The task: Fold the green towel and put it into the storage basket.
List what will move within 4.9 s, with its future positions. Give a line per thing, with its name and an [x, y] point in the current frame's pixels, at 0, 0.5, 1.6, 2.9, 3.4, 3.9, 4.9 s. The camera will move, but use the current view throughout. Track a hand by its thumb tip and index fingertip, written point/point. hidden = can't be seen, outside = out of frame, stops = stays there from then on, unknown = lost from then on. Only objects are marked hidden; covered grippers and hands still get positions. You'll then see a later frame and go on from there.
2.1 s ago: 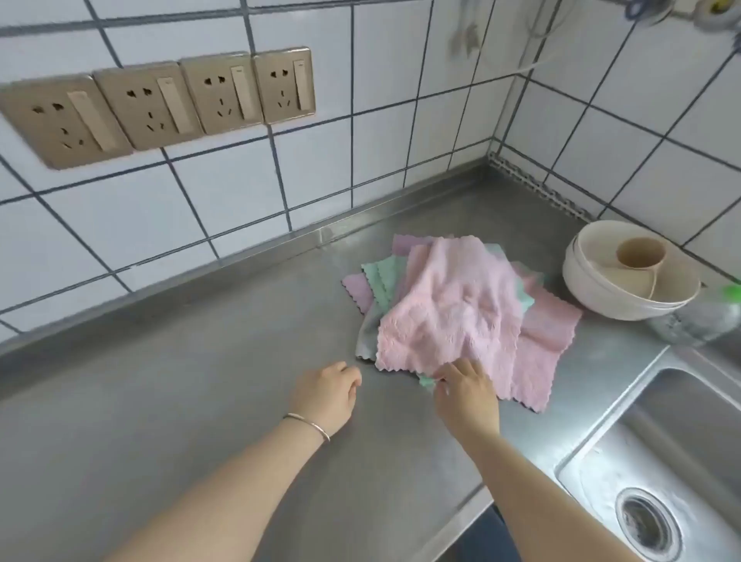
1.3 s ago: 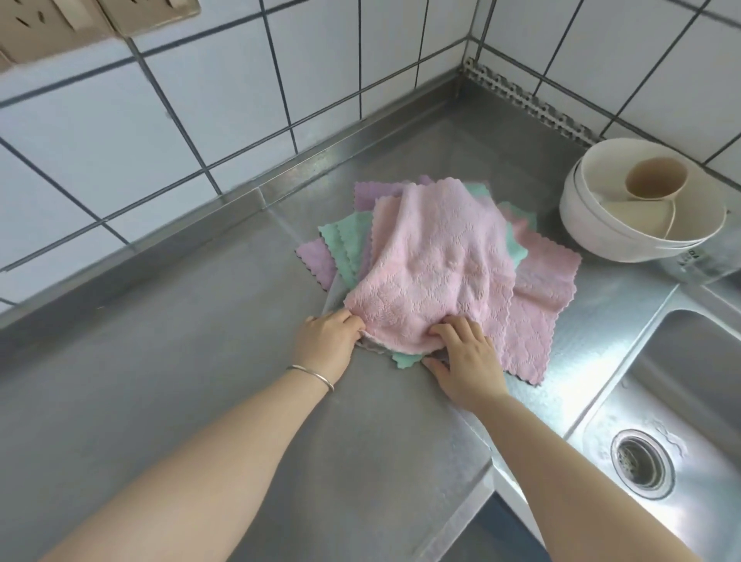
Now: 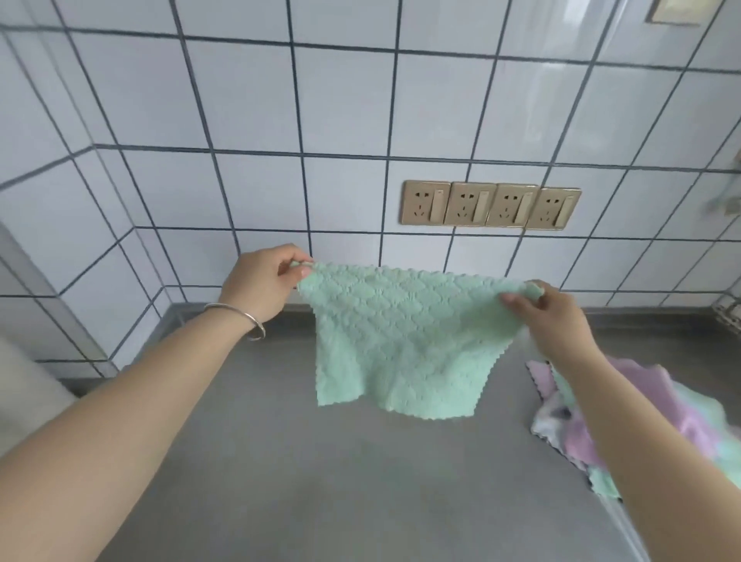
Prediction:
green and pink towel: [411, 336] [352, 448] [362, 465] [358, 499] [356, 496] [356, 484] [358, 487]
left hand: [306, 265]/[312, 266] [268, 526]/[268, 521] [287, 401]/[278, 402] [272, 537]/[274, 546] [279, 468]/[279, 464] [276, 453]/[268, 451] [374, 521]/[365, 467]
right hand: [502, 294]/[509, 310] [448, 501]/[427, 497] [437, 415]/[443, 417] [472, 556]/[472, 559] [445, 481]/[449, 494] [437, 452]/[440, 461] [429, 525]/[436, 534]

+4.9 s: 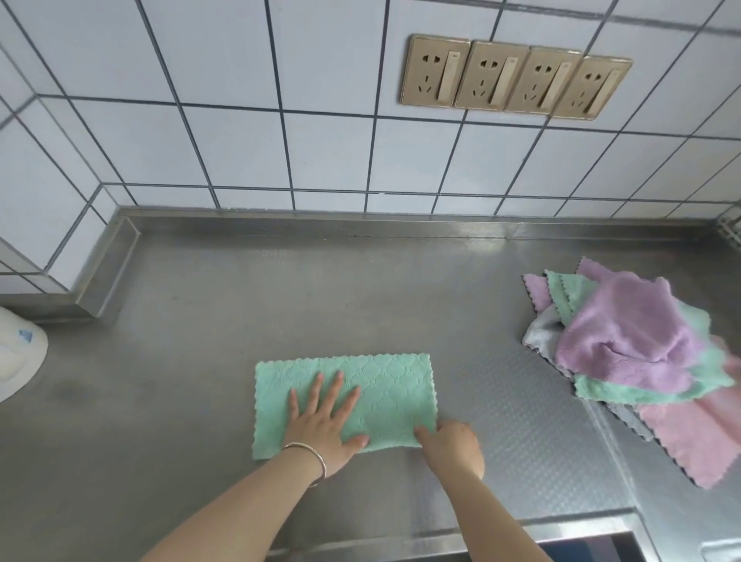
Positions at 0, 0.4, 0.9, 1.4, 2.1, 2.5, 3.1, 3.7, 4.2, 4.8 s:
green and pink towel: [352, 400] [308, 387] [307, 399] [305, 406] [313, 408] [332, 386] [522, 544] hidden hidden hidden
left hand: [368, 428]/[357, 379] [354, 361]/[348, 393] [267, 388]/[265, 377] [266, 408]/[264, 400] [273, 407]/[259, 418] [308, 366]/[311, 381] [512, 495]/[503, 490] unknown
right hand: [422, 430]/[428, 436] [346, 423]/[346, 404] [346, 446]/[333, 382] [338, 429]/[329, 385] [341, 394]/[348, 393] [363, 370]/[362, 372] outside unknown

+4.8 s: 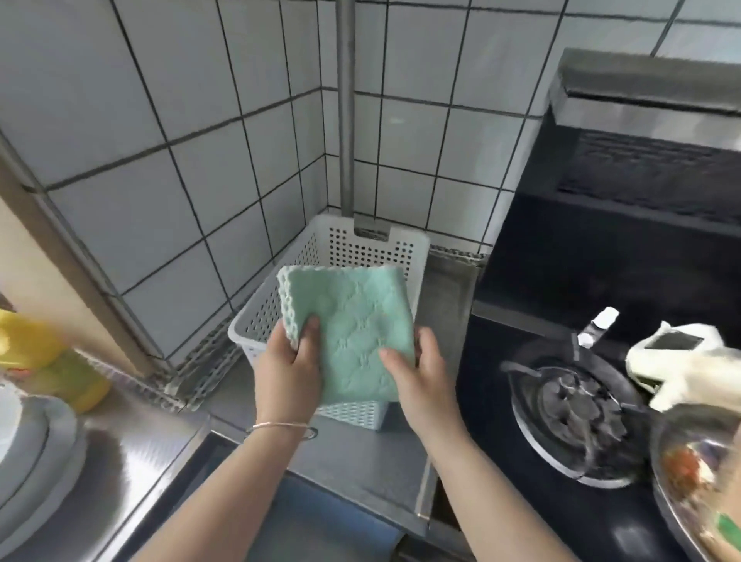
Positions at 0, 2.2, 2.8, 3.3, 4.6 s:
green and pink towel: [351, 330] [335, 295] [353, 292] stops
white perforated storage basket: [336, 307] [336, 307] [347, 310] [352, 309] outside
left hand: [311, 314]/[319, 328] [342, 277]/[336, 281] [268, 309]/[253, 317] [282, 345]/[310, 352] unknown
right hand: [379, 346]/[386, 334] [348, 274]/[353, 280] [381, 241]/[366, 219] [378, 237]/[383, 224] outside

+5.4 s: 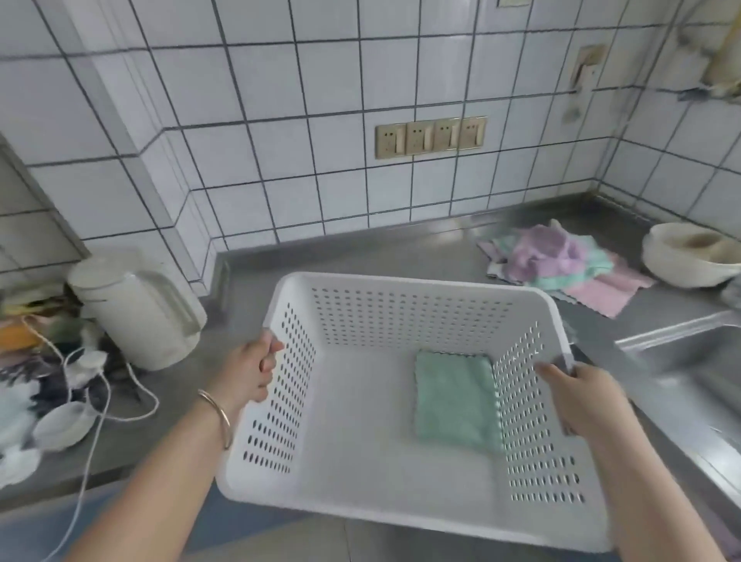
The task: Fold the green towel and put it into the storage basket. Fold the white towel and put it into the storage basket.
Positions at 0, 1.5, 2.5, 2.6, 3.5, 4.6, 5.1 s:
white and purple towel: [544, 253] [544, 253] [544, 253] [544, 253] [533, 265] [472, 262] [420, 249]
white perforated storage basket: [411, 406] [290, 261] [270, 261] stops
left hand: [273, 334]/[279, 349] [210, 230]/[218, 239] [437, 236]/[439, 240] [462, 251]/[463, 255] [504, 271]/[504, 272] [415, 211]/[422, 208] [381, 258]/[405, 232]
right hand: [539, 365]/[558, 399] [342, 203]/[343, 220] [477, 263]/[474, 264] [504, 272]/[499, 272] [545, 283]/[537, 274] [504, 195]/[520, 186] [484, 221]/[479, 229]

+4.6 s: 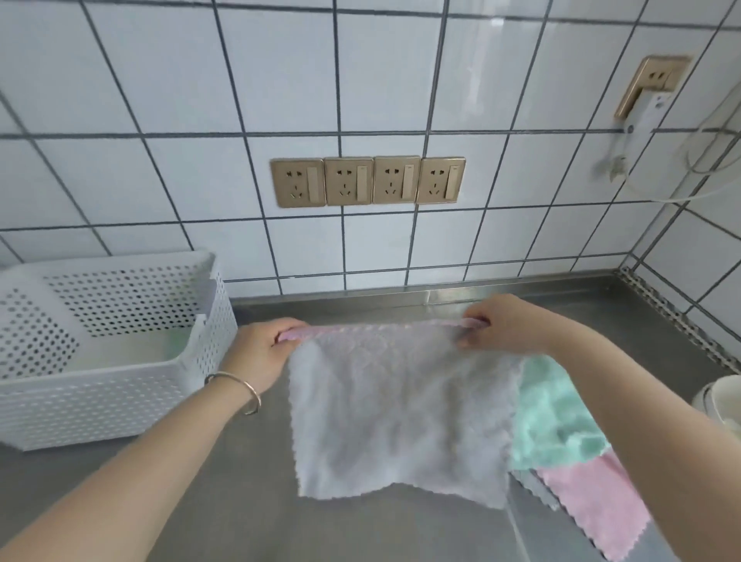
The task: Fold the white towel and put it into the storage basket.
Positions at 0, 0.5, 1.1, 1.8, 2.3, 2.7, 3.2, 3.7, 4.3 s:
white and purple towel: [402, 411] [315, 372] [325, 455] [333, 456] [325, 446] [324, 454] [326, 473] [325, 469] [329, 457]
left hand: [292, 337]/[309, 330] [215, 417]/[248, 393] [235, 470]/[255, 452] [255, 401]/[257, 409] [314, 551]/[307, 527] outside/[293, 528] [243, 540]/[253, 553] [252, 453]/[261, 454] [256, 427]/[253, 432]
right hand: [458, 337]/[489, 330] [417, 374]/[410, 377] [398, 472]/[392, 453] [403, 392]/[401, 402] [350, 558]/[354, 539] [407, 530]/[397, 526] [427, 513]/[429, 524] [406, 430]/[414, 448] [401, 415]/[403, 423]

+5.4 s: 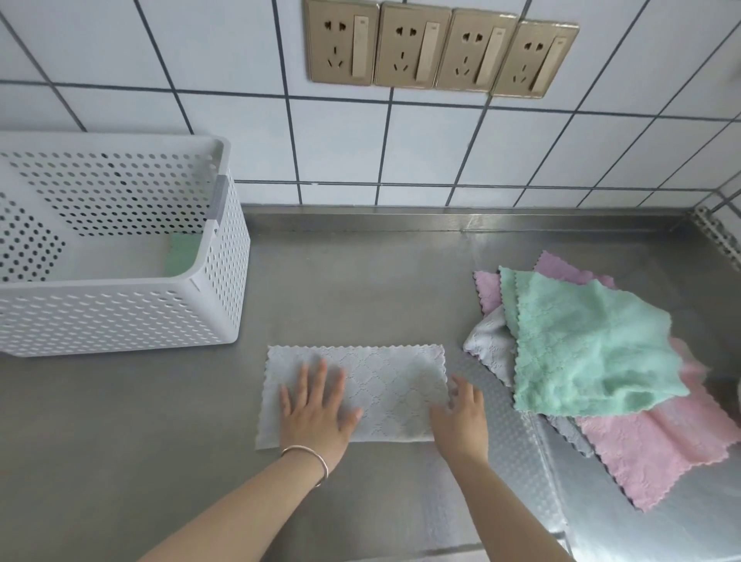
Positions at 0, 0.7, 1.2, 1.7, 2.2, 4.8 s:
white and purple towel: [357, 393] [319, 382] [307, 392] [307, 394] [305, 394] [109, 269]
left hand: [356, 408]/[336, 368] [361, 343]/[349, 374] [276, 370]/[272, 390] [270, 372]/[272, 373] [279, 379]/[266, 348] [78, 251]/[84, 252]
right hand: [439, 406]/[449, 376] [366, 410]/[358, 409] [351, 465]/[329, 377] [347, 468]/[324, 398] [330, 421]/[323, 377] [149, 270]/[142, 269]

